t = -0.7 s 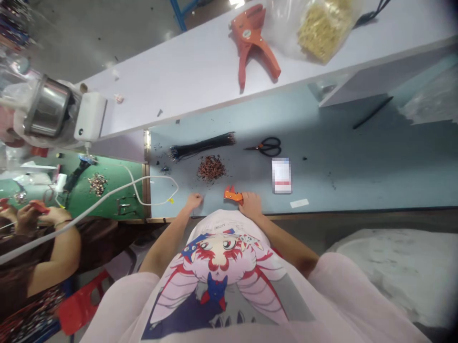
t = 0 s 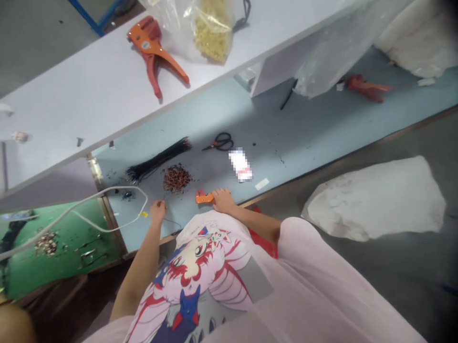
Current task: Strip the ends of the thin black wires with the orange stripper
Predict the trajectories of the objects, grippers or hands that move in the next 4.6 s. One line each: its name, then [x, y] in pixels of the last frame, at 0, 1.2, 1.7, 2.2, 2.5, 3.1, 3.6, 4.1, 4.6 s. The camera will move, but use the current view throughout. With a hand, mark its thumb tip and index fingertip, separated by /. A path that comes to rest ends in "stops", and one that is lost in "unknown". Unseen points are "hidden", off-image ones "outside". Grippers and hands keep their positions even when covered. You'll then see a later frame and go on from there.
orange wire stripper: [205, 198] [208, 197] [207, 197] [206, 198] [202, 199] [185, 201] [195, 214] [186, 221] [187, 240]
thin black wire: [166, 215] [173, 215] [177, 212] [172, 211] [173, 208] [163, 223] [174, 243] [170, 253] [149, 255]
left hand: [169, 200]/[167, 201] [171, 196]/[169, 195] [175, 195]/[173, 194] [168, 190]/[167, 189] [173, 194]/[174, 196] [168, 220]/[169, 218] [178, 242]/[183, 238] [176, 249]/[180, 245] [154, 252]/[155, 250]
right hand: [215, 203]/[213, 196] [215, 200]/[215, 196] [215, 201]/[215, 195] [214, 201]/[215, 195] [211, 204]/[209, 197] [186, 216]/[183, 208] [180, 236]/[184, 230] [175, 245]/[182, 237] [195, 265]/[190, 253]

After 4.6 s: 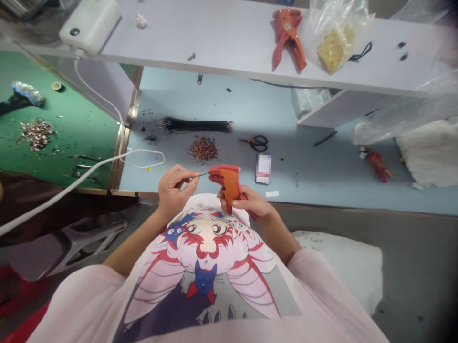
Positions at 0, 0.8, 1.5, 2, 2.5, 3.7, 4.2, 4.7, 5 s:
orange wire stripper: [229, 184] [230, 184] [226, 183] [226, 178] [231, 169] [229, 171] [229, 175] [226, 178] [226, 178]
right hand: [232, 205]/[221, 198] [233, 205]/[224, 200] [225, 203]/[229, 206] [227, 197]/[225, 198] [233, 189]/[229, 171] [231, 191]/[221, 183] [233, 192]/[220, 184] [230, 196]/[219, 192] [229, 196]/[221, 195]

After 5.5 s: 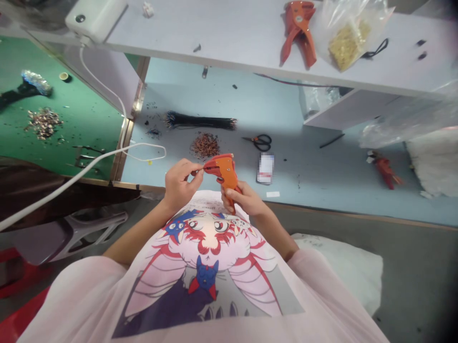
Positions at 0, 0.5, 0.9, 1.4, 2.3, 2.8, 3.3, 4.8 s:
orange wire stripper: [226, 173] [240, 160] [241, 156] [258, 149] [230, 177] [235, 187] [235, 188] [237, 183]
thin black wire: [194, 171] [189, 168] [202, 176] [196, 179] [193, 173] [200, 177] [200, 178] [202, 181]
left hand: [202, 171]/[204, 171] [197, 167]/[200, 167] [207, 177]/[211, 175] [195, 178]/[196, 181] [197, 175]/[199, 174] [203, 179]/[204, 178] [203, 180]/[205, 180] [206, 183]/[207, 183]
right hand: [225, 191]/[226, 194] [232, 183]/[227, 174] [219, 176]/[223, 170] [239, 167]/[242, 162] [236, 187]/[234, 179] [241, 196]/[242, 188] [240, 196]/[241, 188] [242, 192]/[242, 186]

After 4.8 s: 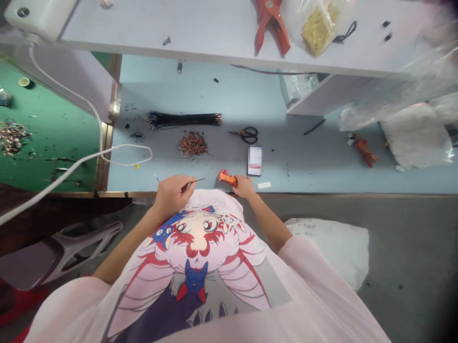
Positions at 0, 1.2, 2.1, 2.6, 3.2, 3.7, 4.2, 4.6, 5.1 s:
orange wire stripper: [228, 178] [200, 171] [212, 175] [200, 180] [191, 173] [192, 165] [206, 149] [197, 155] [191, 164]
thin black wire: [190, 182] [185, 186] [176, 173] [163, 176] [154, 170] [159, 165] [166, 174] [174, 178] [171, 184]
left hand: [194, 184]/[196, 183] [188, 187]/[191, 186] [179, 173]/[183, 171] [169, 174]/[174, 174] [159, 167]/[165, 167] [164, 164]/[168, 164] [168, 174]/[169, 172] [175, 180]/[178, 179] [170, 185]/[173, 189]
right hand: [235, 187]/[234, 181] [209, 178]/[208, 173] [216, 194]/[203, 187] [200, 203]/[193, 197] [188, 194]/[187, 192] [190, 184]/[194, 188] [191, 174]/[194, 167] [189, 177]/[189, 169] [194, 182]/[189, 170]

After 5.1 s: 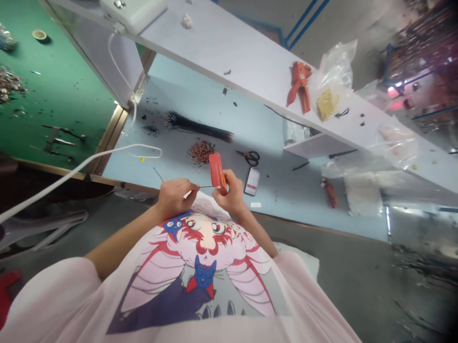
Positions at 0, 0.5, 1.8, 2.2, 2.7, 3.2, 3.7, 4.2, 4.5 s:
orange wire stripper: [218, 173] [210, 174] [225, 175] [215, 163] [237, 168] [233, 168] [230, 167] [227, 168] [228, 173]
thin black wire: [196, 188] [187, 188] [179, 174] [179, 174] [193, 170] [203, 174] [194, 166] [199, 168] [192, 165]
left hand: [197, 188]/[196, 192] [188, 189]/[188, 193] [177, 177]/[176, 176] [178, 177]/[177, 177] [201, 173]/[198, 171] [209, 176]/[208, 175] [201, 165]/[196, 168] [207, 166]/[207, 170] [200, 161]/[198, 163]
right hand: [216, 191]/[215, 178] [213, 189]/[209, 177] [220, 182]/[222, 181] [211, 171]/[211, 166] [226, 185]/[223, 173] [222, 187]/[218, 176] [220, 185]/[219, 172] [218, 187]/[217, 172] [219, 187]/[216, 176]

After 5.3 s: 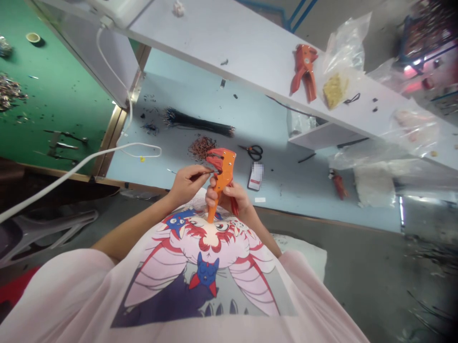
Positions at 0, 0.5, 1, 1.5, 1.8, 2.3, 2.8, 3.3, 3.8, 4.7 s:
orange wire stripper: [223, 174] [224, 174] [226, 173] [226, 173] [225, 173] [213, 164] [224, 167] [231, 176] [223, 172] [231, 170]
thin black wire: [201, 173] [202, 177] [204, 176] [204, 177] [204, 177] [195, 168] [184, 167] [200, 165] [178, 173] [189, 173]
left hand: [208, 174]/[213, 174] [208, 176]/[215, 176] [209, 176]/[216, 176] [208, 176]/[215, 176] [208, 176]/[215, 176] [199, 169]/[202, 167] [186, 169]/[188, 169] [201, 168]/[200, 170] [182, 176]/[181, 177] [193, 174]/[195, 174]
right hand: [225, 190]/[213, 185] [225, 187]/[217, 186] [225, 185]/[219, 186] [223, 184]/[220, 189] [222, 182]/[222, 190] [214, 161]/[210, 170] [216, 171]/[218, 172] [224, 185]/[226, 185] [218, 180]/[219, 178] [225, 177]/[230, 171]

